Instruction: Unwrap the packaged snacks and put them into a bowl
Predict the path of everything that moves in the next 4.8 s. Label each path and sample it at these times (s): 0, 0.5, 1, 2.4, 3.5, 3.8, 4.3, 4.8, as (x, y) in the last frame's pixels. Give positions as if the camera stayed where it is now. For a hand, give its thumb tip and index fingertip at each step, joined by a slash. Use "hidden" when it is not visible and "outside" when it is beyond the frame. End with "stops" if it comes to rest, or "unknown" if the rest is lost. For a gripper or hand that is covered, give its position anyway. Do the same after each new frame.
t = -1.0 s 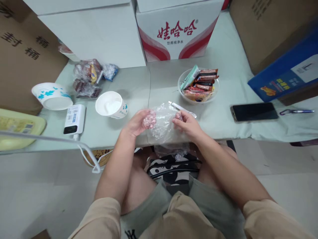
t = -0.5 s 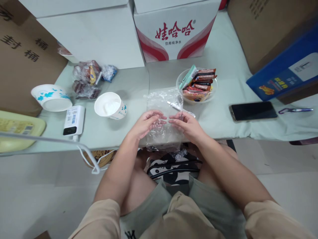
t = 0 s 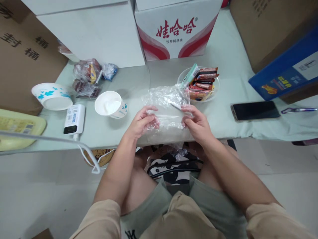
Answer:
clear plastic wrap: (166, 113) (164, 126) (164, 124) (168, 120) (169, 112) (171, 115) (169, 120) (171, 122)
left hand: (157, 118)/(157, 111) (154, 117)/(156, 113) (156, 122)/(150, 110) (155, 113)/(156, 110) (159, 115)/(153, 114) (173, 125)/(169, 105) (169, 117)/(166, 108) (170, 125)/(168, 120)
right hand: (182, 116)/(180, 113) (180, 127)/(172, 118) (176, 123)/(179, 109) (182, 116)/(183, 113) (183, 118)/(187, 118) (174, 121)/(175, 114) (173, 120)/(179, 110) (171, 122)/(174, 118)

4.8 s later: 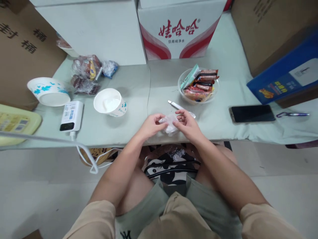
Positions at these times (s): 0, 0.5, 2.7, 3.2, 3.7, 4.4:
clear plastic wrap: (81, 84) (81, 84) hidden (47, 58) (97, 82) (162, 115)
dark brown snack packets: (79, 82) (79, 82) hidden (37, 54) (93, 80) (163, 114)
right hand: (171, 123)/(174, 119) (172, 119)/(176, 120) (161, 123)/(158, 126) (159, 126)/(156, 128) (165, 119)/(162, 118) (168, 116)/(171, 114)

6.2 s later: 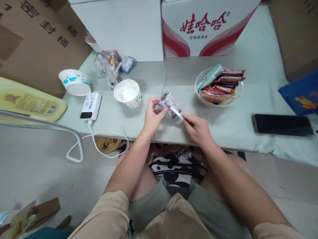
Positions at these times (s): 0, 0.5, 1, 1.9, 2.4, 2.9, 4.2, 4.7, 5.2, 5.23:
clear plastic wrap: (168, 105) (169, 107) (179, 117) (174, 113) (182, 122) (180, 124) (175, 117) (172, 124) stops
dark brown snack packets: (169, 106) (169, 108) (179, 118) (178, 117) (181, 115) (187, 116) hidden (224, 86) (224, 84) (225, 84)
white utility knife: (179, 115) (190, 113) (193, 117) stops
left hand: (171, 108)/(160, 102) (167, 107)/(157, 103) (173, 116)/(172, 113) (166, 110)/(167, 114) (178, 119)/(175, 118) (177, 111)/(171, 115) (158, 104)/(157, 105) (159, 106)/(159, 107) (161, 104)/(161, 106) (162, 103)/(161, 105)
right hand: (183, 121)/(176, 116) (194, 120)/(190, 114) (190, 124)/(188, 127) (182, 129)/(182, 126) (204, 121)/(195, 114) (184, 122)/(188, 120) unknown

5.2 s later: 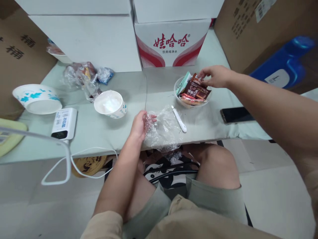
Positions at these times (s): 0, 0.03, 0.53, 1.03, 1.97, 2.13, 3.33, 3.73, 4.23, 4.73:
clear plastic wrap: (161, 129) (162, 130) (159, 131) (150, 129) (158, 136) (158, 135) (151, 124) (155, 126) (161, 133) (156, 133)
left hand: (148, 111)/(147, 113) (148, 111)/(147, 113) (149, 111)/(147, 117) (137, 120)/(130, 114) (133, 136)/(128, 134) (132, 129)/(128, 130) (125, 113)/(145, 119) (152, 120)/(153, 119) (147, 130)/(151, 123) (148, 131)/(144, 116)
right hand: (202, 82)/(201, 78) (204, 79)/(202, 75) (173, 132)/(167, 131) (171, 136)/(168, 129) (186, 123)/(186, 127) (189, 120)/(187, 121) (154, 126)/(161, 128) (162, 121)/(165, 122) (172, 126)/(164, 121) (163, 130)/(163, 117)

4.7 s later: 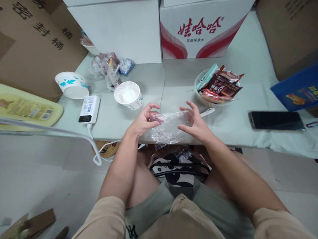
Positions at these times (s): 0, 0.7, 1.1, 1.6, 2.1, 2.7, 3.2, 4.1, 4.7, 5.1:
clear plastic wrap: (169, 127) (171, 122) (170, 118) (178, 121) (160, 113) (125, 98) hidden hidden hidden hidden
dark snack packets in clear wrap: (114, 81) (114, 81) (114, 81) (114, 81) (114, 81) (114, 81) (114, 81) (119, 89) (117, 80) (168, 89)
left hand: (161, 124)/(159, 109) (159, 114)/(158, 114) (162, 120)/(158, 103) (175, 125)/(171, 107) (160, 117)/(157, 107) (104, 109)/(106, 116) (101, 111)/(103, 118) (98, 109)/(100, 117) (95, 109)/(95, 116) (100, 103)/(113, 105)
right hand: (176, 125)/(179, 112) (188, 116)/(185, 116) (181, 120)/(188, 102) (178, 122)/(181, 123) (162, 118)/(168, 116) (130, 101)/(127, 102) (120, 112)/(130, 109) (120, 84)/(121, 85) (113, 71)/(111, 75) (162, 79)/(156, 94)

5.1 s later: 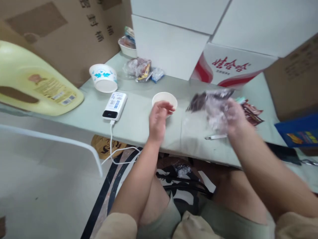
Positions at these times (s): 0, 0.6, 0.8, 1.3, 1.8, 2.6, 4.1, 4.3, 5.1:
dark snack packets in clear wrap: (211, 106) (206, 124) (211, 133) (208, 138) (217, 135) (219, 130) (208, 130) stops
white utility knife: (216, 137) (216, 137) (216, 137) (216, 137) (216, 137) (216, 137) (221, 132) (234, 134) (234, 134)
left hand: (166, 106)/(169, 109) (202, 114)/(194, 110) (208, 123)/(202, 118) (209, 138)/(209, 124) (221, 147)/(214, 124) (220, 135)/(208, 121) (210, 125)/(202, 121) (201, 117)/(198, 118) (206, 126)/(202, 129)
right hand: (213, 98)/(197, 107) (226, 136)/(219, 128) (217, 144)/(214, 137) (211, 143)/(212, 136) (213, 142)/(218, 127) (221, 135)/(224, 132) (225, 137)/(221, 131) (221, 143)/(218, 132) (210, 139)/(209, 130)

